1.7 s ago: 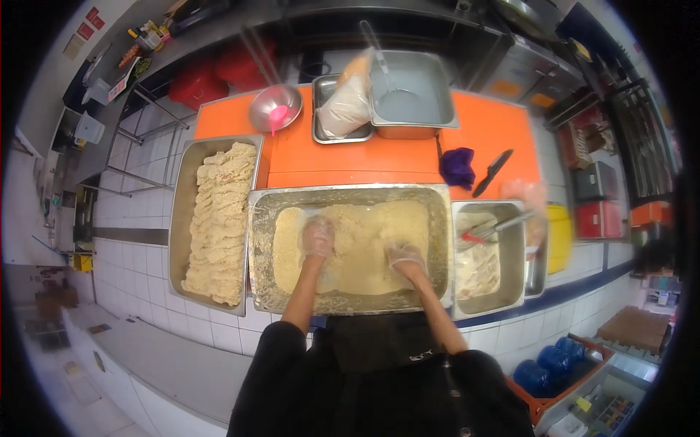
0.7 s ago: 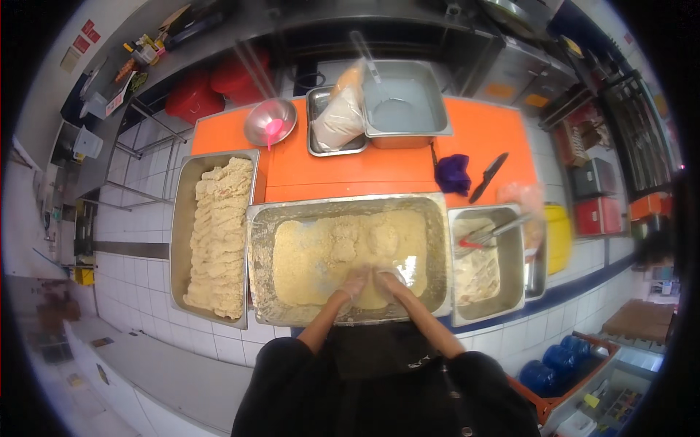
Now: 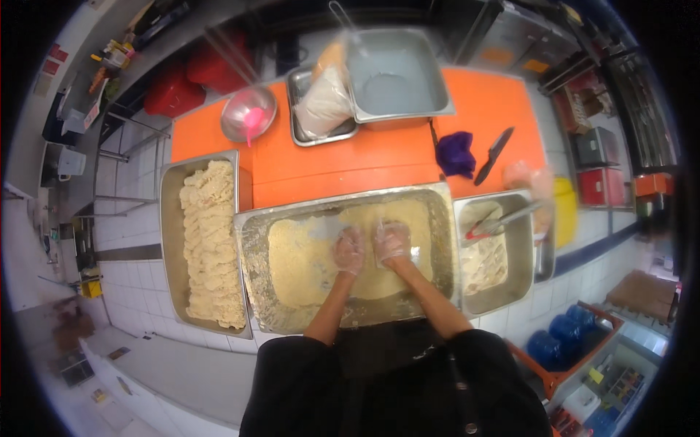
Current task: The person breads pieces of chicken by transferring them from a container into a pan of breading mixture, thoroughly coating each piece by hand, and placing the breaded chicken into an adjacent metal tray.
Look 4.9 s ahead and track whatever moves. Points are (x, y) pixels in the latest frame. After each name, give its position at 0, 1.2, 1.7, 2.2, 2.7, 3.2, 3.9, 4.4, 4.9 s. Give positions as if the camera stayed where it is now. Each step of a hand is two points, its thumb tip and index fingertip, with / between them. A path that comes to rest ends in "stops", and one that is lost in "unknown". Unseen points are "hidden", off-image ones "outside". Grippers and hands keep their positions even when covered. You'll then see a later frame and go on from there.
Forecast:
chicken piece: hidden (327, 239) (354, 247) (351, 237) (359, 252) (358, 247) (357, 239) (358, 244) (359, 249)
chicken piece: hidden (404, 225) (388, 238) (387, 233) (397, 248) (391, 245) (383, 240) (388, 239) (393, 239)
left hand: (362, 234)/(359, 236) (343, 241)/(329, 238) (375, 278)/(369, 279) (359, 229)/(353, 229) (370, 241)/(362, 239) (361, 254)/(352, 253) (349, 257)/(339, 254) (348, 241)/(348, 244) (368, 239)/(362, 237)
right hand: (377, 237)/(382, 237) (398, 244)/(406, 223) (383, 274)/(390, 275) (374, 226)/(381, 233) (383, 245)/(389, 237) (382, 255)/(387, 249) (403, 264)/(405, 256) (389, 237)/(389, 236) (377, 239)/(382, 232)

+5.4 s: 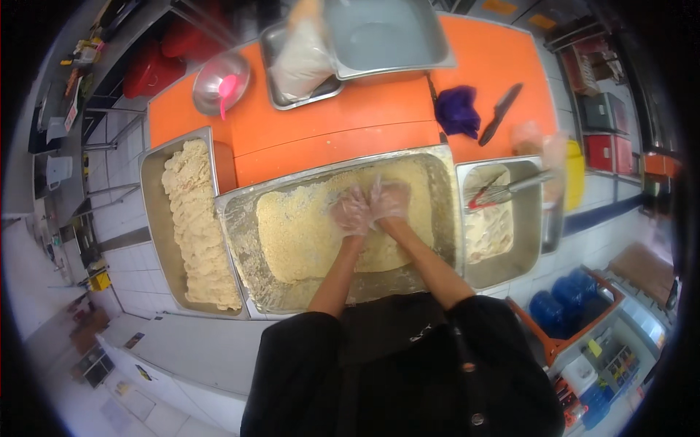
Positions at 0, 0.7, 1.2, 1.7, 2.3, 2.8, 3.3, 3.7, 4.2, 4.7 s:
chicken piece: (351, 206) (347, 216) (358, 231) (352, 207) (351, 206) (350, 205) (347, 210) (350, 206) (348, 211) (360, 243)
chicken piece: (389, 196) (389, 211) (395, 213) (383, 201) (390, 202) (396, 202) (391, 202) (393, 204) (401, 207) (404, 228)
left hand: (359, 192)/(350, 196) (359, 203)/(348, 198) (367, 230)/(349, 209) (353, 249)/(343, 244) (339, 210)/(341, 203) (362, 195)/(355, 190) (357, 191)/(350, 192) (357, 190)/(350, 190) (362, 197)/(349, 196) (368, 234)/(350, 219)
right hand: (373, 197)/(379, 194) (371, 214)/(378, 203) (390, 220)/(396, 205) (399, 238)/(409, 229) (389, 204)/(391, 210) (378, 201)/(382, 197) (376, 202)/(380, 196) (377, 204)/(381, 199) (383, 200)/(391, 196) (409, 217)/(411, 208)

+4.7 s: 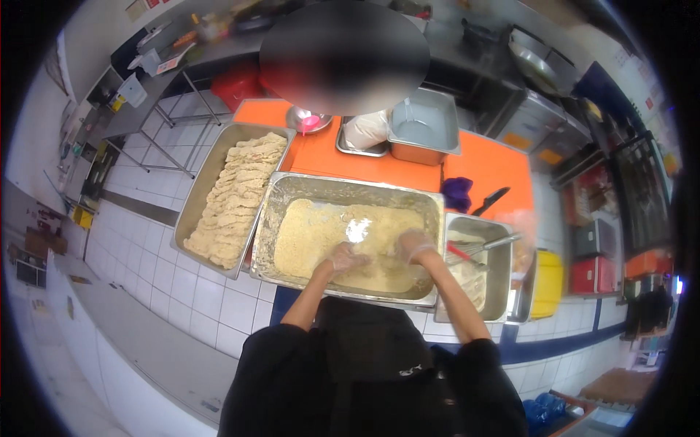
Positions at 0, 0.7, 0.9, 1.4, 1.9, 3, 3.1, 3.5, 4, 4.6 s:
red-handled metal tongs: (462, 255) (462, 255) (462, 255) (462, 255) (462, 255) (443, 261) (447, 263) (466, 257) (455, 252) (459, 251)
chicken piece: (361, 260) (345, 237) (261, 211) (202, 234) (203, 231) hidden hidden hidden hidden hidden
chicken piece: (400, 250) (352, 229) (265, 205) (206, 230) (209, 233) hidden hidden hidden hidden hidden
left hand: (368, 259)/(356, 250) (328, 211)/(355, 208) (258, 208)/(268, 198) (218, 236)/(214, 239) (335, 221)/(340, 224) (469, 257)/(468, 249) (474, 256)/(473, 254) (496, 258)/(485, 256) (481, 229)/(479, 234) (491, 247)/(477, 252)
right hand: (405, 251)/(408, 247) (344, 215)/(348, 205) (307, 182)/(313, 181) (319, 223)/(321, 230) (338, 236)/(344, 215) (456, 270)/(458, 263) (472, 283)/(473, 281) (486, 295)/(489, 291) stops

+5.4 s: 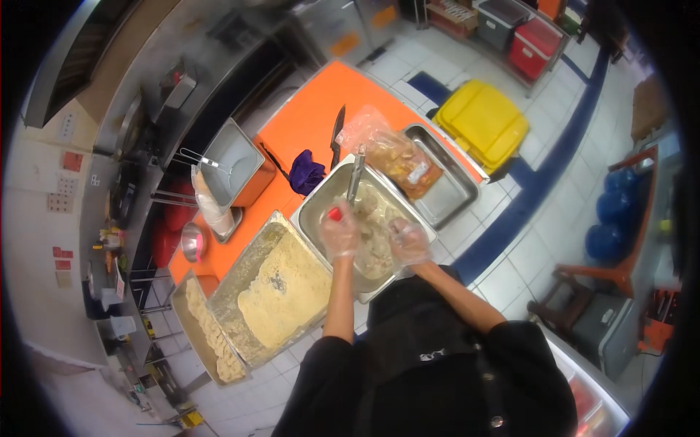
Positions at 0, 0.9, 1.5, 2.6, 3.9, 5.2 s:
red-handled metal tongs: (343, 222) (248, 261) (290, 285) (339, 247) (282, 256) (341, 228)
chicken piece: hidden (336, 240) (310, 274) stops
chicken piece: hidden hidden hidden hidden (341, 256) (306, 293)
left hand: (341, 203)/(343, 216) (203, 248)/(223, 252) (275, 284)/(287, 279) (332, 227)/(338, 234) (251, 240)/(263, 242) (296, 261)/(298, 257)
right hand: (392, 236)/(394, 231) (399, 230)/(398, 226) (399, 227)/(399, 223) (398, 233)/(395, 231) (402, 226)/(401, 222) (337, 273)/(338, 271)

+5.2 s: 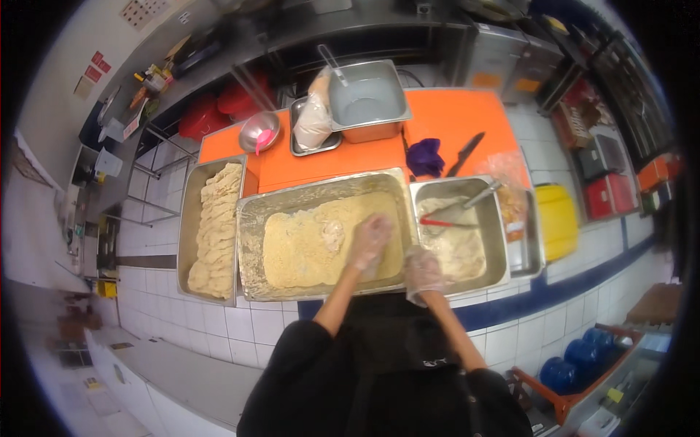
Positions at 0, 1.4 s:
chicken piece: (331, 234) (344, 246)
chicken piece: (370, 259) (376, 237)
left hand: (386, 224)/(384, 222) (347, 227)/(340, 227)
right hand: (413, 259)/(411, 258) (371, 229)/(380, 227)

